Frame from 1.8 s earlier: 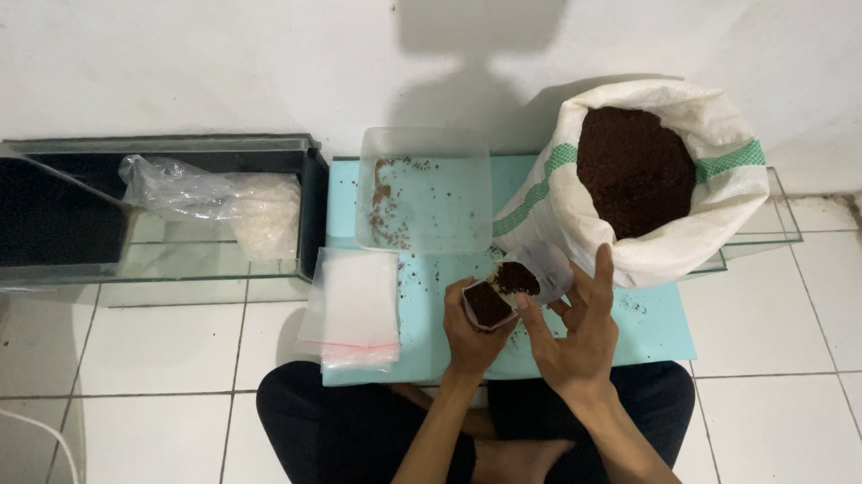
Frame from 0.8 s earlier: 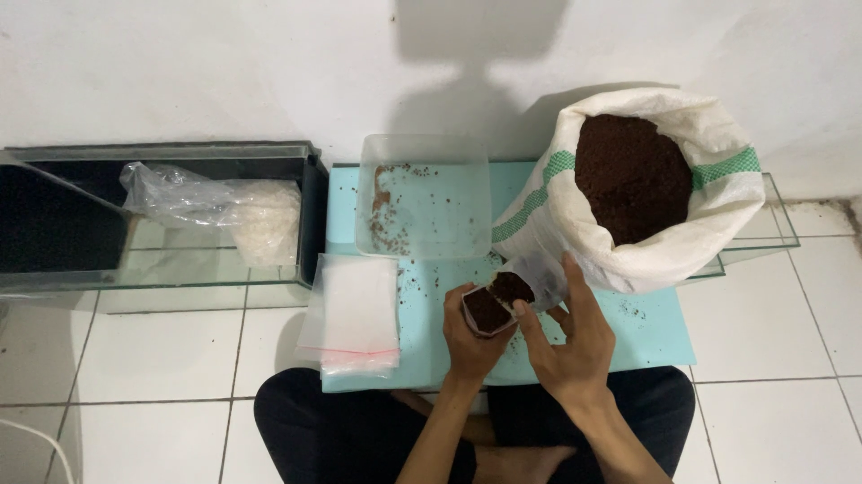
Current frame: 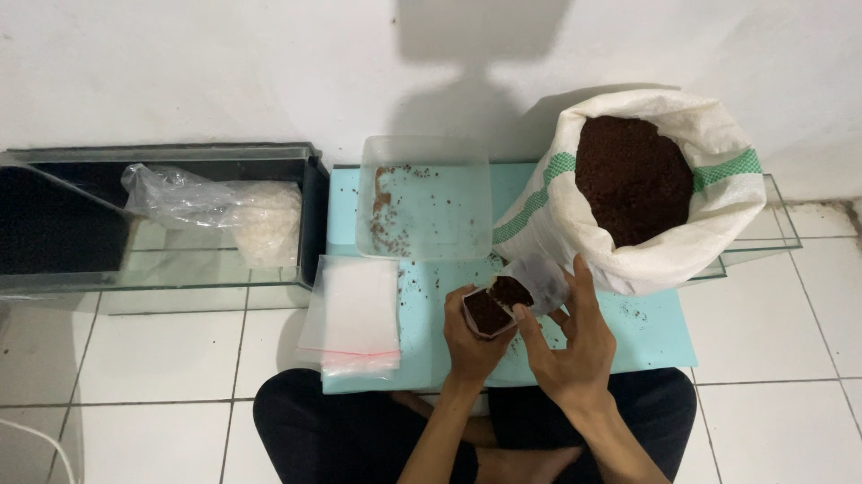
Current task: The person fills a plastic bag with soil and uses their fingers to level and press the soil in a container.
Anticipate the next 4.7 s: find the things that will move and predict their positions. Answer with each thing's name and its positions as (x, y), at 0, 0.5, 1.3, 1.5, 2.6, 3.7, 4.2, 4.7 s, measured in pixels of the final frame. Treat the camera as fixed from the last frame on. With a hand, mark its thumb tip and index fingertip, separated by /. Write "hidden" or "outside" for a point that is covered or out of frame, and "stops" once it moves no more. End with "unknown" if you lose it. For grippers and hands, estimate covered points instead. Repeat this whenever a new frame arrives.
right hand: (518, 312)/(582, 263) (521, 312)/(588, 266) (520, 303)/(540, 272) (520, 305)/(546, 270) (519, 310)/(566, 266) (520, 308)/(578, 266) (517, 301)/(532, 275) (521, 304)/(558, 266)

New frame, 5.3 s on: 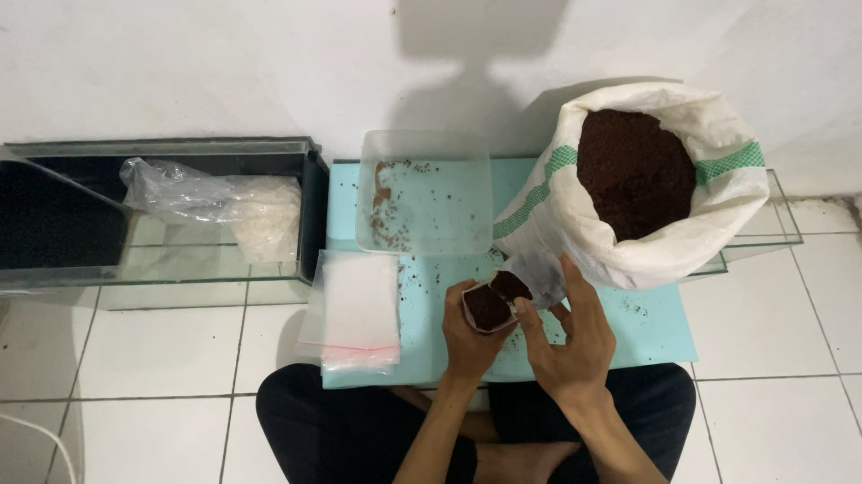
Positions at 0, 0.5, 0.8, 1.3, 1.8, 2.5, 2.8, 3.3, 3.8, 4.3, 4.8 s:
right hand: (520, 304)/(566, 265) (519, 306)/(567, 266) (520, 304)/(568, 266) (520, 305)/(565, 267) (521, 304)/(562, 266) (521, 299)/(544, 267) (524, 299)/(559, 267) (520, 306)/(569, 268) stops

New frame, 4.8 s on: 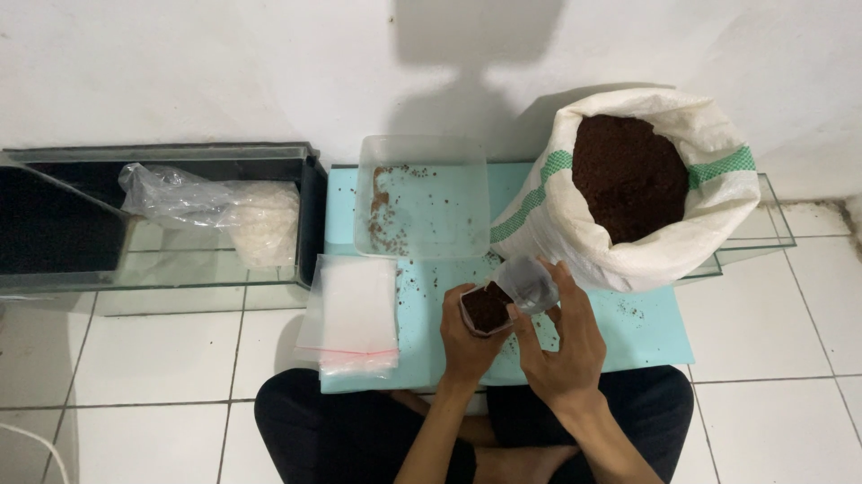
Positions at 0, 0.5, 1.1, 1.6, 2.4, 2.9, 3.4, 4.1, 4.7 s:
right hand: (514, 308)/(561, 269) (516, 307)/(561, 270) (517, 306)/(553, 265) (524, 302)/(552, 269) (519, 305)/(566, 268) (516, 307)/(559, 271) (512, 308)/(555, 272) (513, 304)/(526, 278) (516, 307)/(552, 273)

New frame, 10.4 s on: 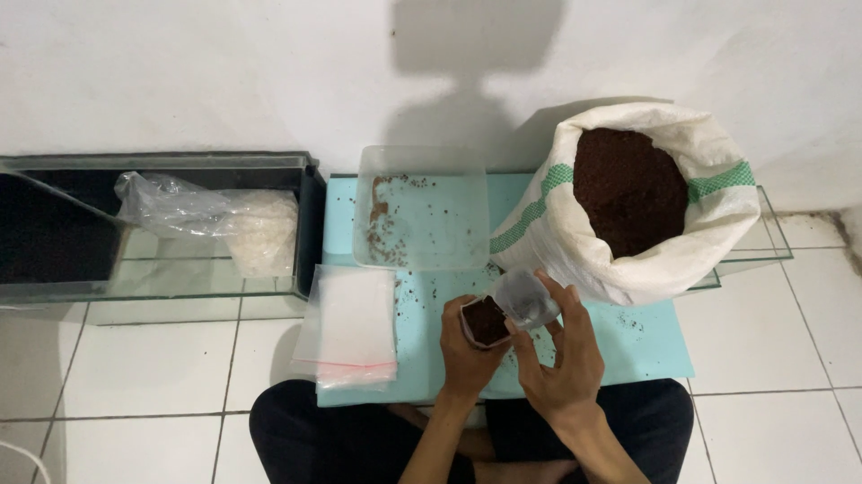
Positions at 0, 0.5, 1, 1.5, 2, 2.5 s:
right hand: (513, 322)/(552, 284) (511, 323)/(546, 285) (508, 324)/(543, 286) (512, 323)/(549, 286) (519, 320)/(519, 297) (517, 317)/(536, 288)

